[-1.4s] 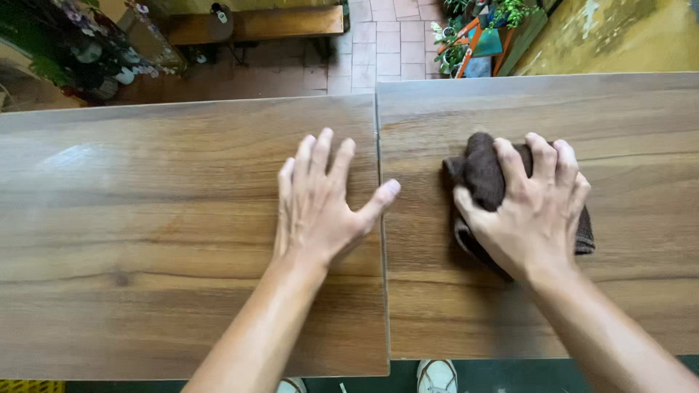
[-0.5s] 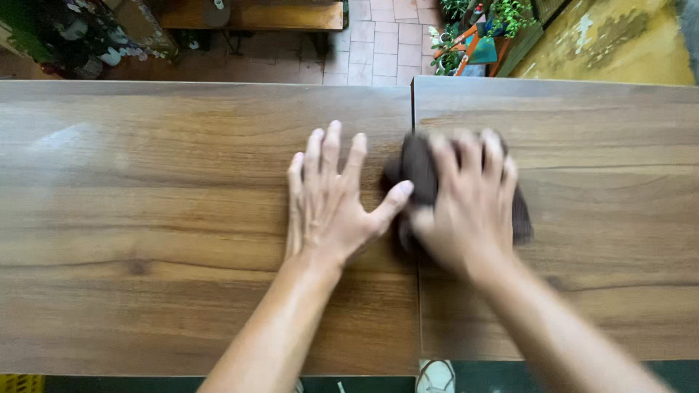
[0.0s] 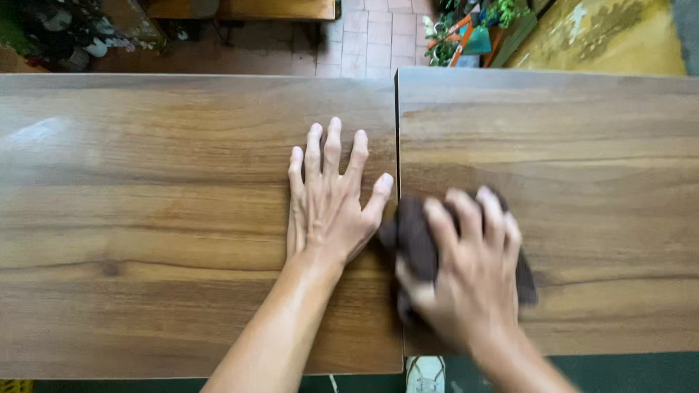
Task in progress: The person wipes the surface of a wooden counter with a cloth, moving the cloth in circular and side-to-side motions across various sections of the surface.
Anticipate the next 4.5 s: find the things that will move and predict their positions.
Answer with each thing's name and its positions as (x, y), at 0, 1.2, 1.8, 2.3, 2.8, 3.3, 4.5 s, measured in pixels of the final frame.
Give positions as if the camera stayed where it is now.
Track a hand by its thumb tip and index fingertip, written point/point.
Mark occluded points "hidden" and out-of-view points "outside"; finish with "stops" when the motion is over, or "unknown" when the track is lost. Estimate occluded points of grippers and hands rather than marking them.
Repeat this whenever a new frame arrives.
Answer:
dark brown cloth: (453, 259) (468, 240) (456, 249) (452, 218) (470, 158) (534, 268) (304, 339)
left hand: (387, 181)/(361, 134) (385, 181)/(364, 136) (375, 173)/(358, 134) (373, 172)/(361, 136) (375, 175)/(363, 135) (379, 178)/(364, 139) (366, 199)/(320, 141)
right hand: (398, 264)/(420, 204) (416, 245)/(438, 194) (401, 253)/(424, 205) (399, 204)/(429, 167) (415, 156)/(445, 116) (470, 272)/(490, 216) (230, 368)/(218, 300)

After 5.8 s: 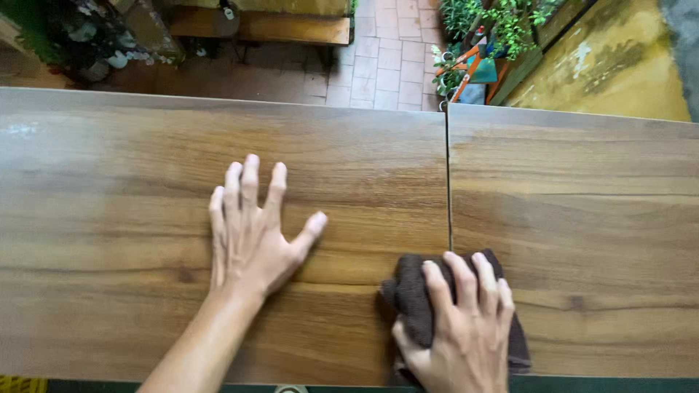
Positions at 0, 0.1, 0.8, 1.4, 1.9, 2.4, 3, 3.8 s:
dark brown cloth: (453, 317) (443, 306) (392, 257) (389, 269) (290, 224) (221, 196) (341, 209) (371, 296)
left hand: (325, 216)/(281, 163) (323, 218)/(280, 162) (321, 212)/(279, 158) (292, 207)/(260, 159) (217, 196)/(188, 148) (164, 174)/(135, 128) (257, 218)/(223, 163) (261, 219)/(226, 165)
right hand: (398, 315)/(423, 258) (393, 294)/(419, 241) (342, 252)/(369, 203) (344, 267)/(368, 209) (251, 242)/(264, 189) (178, 196)/(208, 158) (297, 218)/(316, 173) (335, 281)/(357, 236)

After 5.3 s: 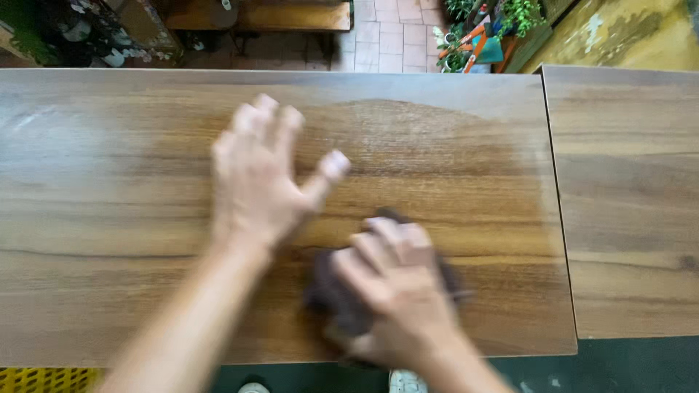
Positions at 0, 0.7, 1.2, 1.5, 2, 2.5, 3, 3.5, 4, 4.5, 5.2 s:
dark brown cloth: (380, 284) (517, 227) (537, 277) (568, 181) (573, 252) (423, 184) (440, 140) (407, 288) (501, 284) (555, 221) (453, 183)
left hand: (339, 157)/(292, 113) (386, 198)/(346, 143) (424, 191)/(379, 135) (466, 203)/(429, 141) (468, 200)/(428, 138) (413, 114)/(362, 78) (314, 141)/(274, 96) (366, 204)/(320, 149) (410, 209)/(376, 160) (441, 219)/(400, 161) (270, 220)/(224, 160)
right hand: (325, 327)/(333, 253) (474, 245)/(481, 189) (485, 279)/(506, 222) (512, 180)/(544, 134) (515, 257)/(537, 200) (377, 189)/(396, 131) (392, 124)/(431, 90) (365, 334)/(361, 261) (454, 283)/(469, 227) (505, 218)/(537, 177) (404, 164)/(449, 131)

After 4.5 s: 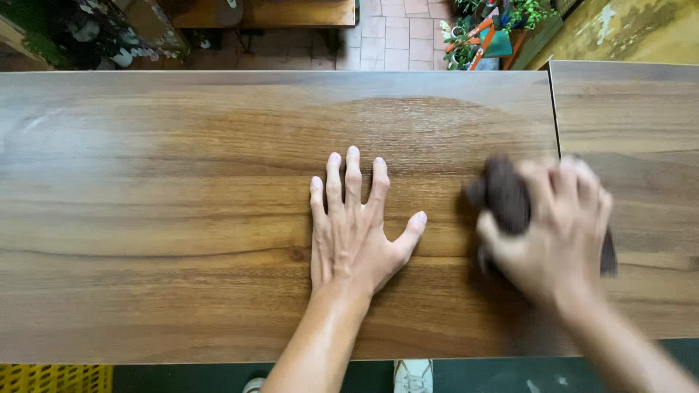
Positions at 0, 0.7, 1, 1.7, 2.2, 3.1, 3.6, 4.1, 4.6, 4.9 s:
dark brown cloth: (535, 221) (431, 182) (356, 254) (326, 290) (338, 206) (323, 251) (269, 118) (291, 195) (120, 255) (285, 238)
left hand: (421, 218)/(379, 160) (248, 220)/(203, 160) (247, 236)/(193, 167) (220, 228)/(169, 166) (227, 224)/(172, 159) (224, 210)/(173, 154) (128, 147)/(90, 109) (132, 148)/(102, 111) (61, 140)/(57, 103) (193, 190)/(154, 135)
right hand: (486, 217)/(518, 176) (382, 164)/(428, 129) (311, 262)/(327, 199) (290, 289)/(305, 236) (294, 208)/(322, 158) (286, 254)/(302, 202) (225, 107)/(261, 74) (253, 213)/(255, 156) (89, 279)/(90, 195) (260, 259)/(254, 187)

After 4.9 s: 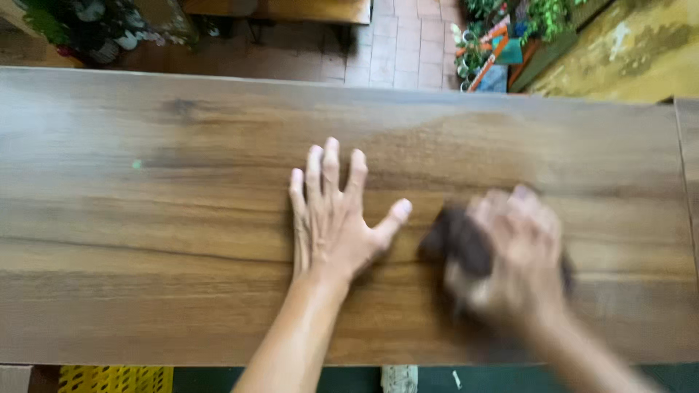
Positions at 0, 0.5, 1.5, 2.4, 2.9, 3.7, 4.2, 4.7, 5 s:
dark brown cloth: (494, 260) (506, 264) (471, 165) (359, 233) (408, 247) (414, 266) (505, 282) (423, 298) (513, 268)
left hand: (407, 212)/(362, 158) (397, 203)/(357, 144) (353, 196)/(308, 143) (284, 188)/(250, 142) (312, 229)/(264, 161) (305, 214)/(265, 155) stops
right hand: (451, 276)/(461, 212) (459, 263)/(482, 210) (423, 142)/(475, 120) (317, 226)/(352, 167) (373, 234)/(414, 192) (373, 259)/(413, 208) (453, 283)/(482, 228) (380, 311)/(397, 252) (482, 254)/(519, 217)

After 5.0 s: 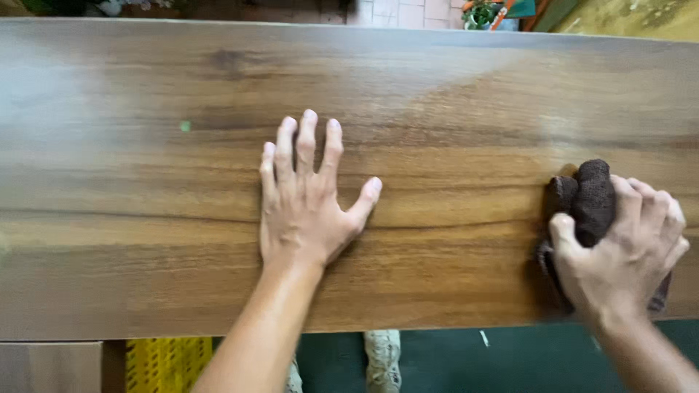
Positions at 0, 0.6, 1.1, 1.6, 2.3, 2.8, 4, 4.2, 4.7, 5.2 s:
dark brown cloth: (601, 235) (585, 136) (541, 147) (422, 204) (416, 210) (484, 124) (263, 251) (363, 251) (188, 286) (207, 274)
left hand: (375, 184)/(332, 122) (369, 186)/(325, 122) (363, 185)/(319, 121) (336, 178)/(302, 121) (335, 176)/(282, 116) (333, 169)/(278, 110) (152, 213)/(90, 155) (150, 224)/(89, 163) (112, 252)/(42, 182) (108, 247)/(30, 178)
right hand: (562, 220)/(609, 180) (538, 118)/(583, 82) (477, 145)/(500, 91) (375, 200)/(413, 141) (374, 212)/(403, 160) (445, 98)/(488, 64) (218, 261)/(236, 198) (318, 238)/(349, 191) (151, 275)/(193, 218) (172, 252)/(216, 218)

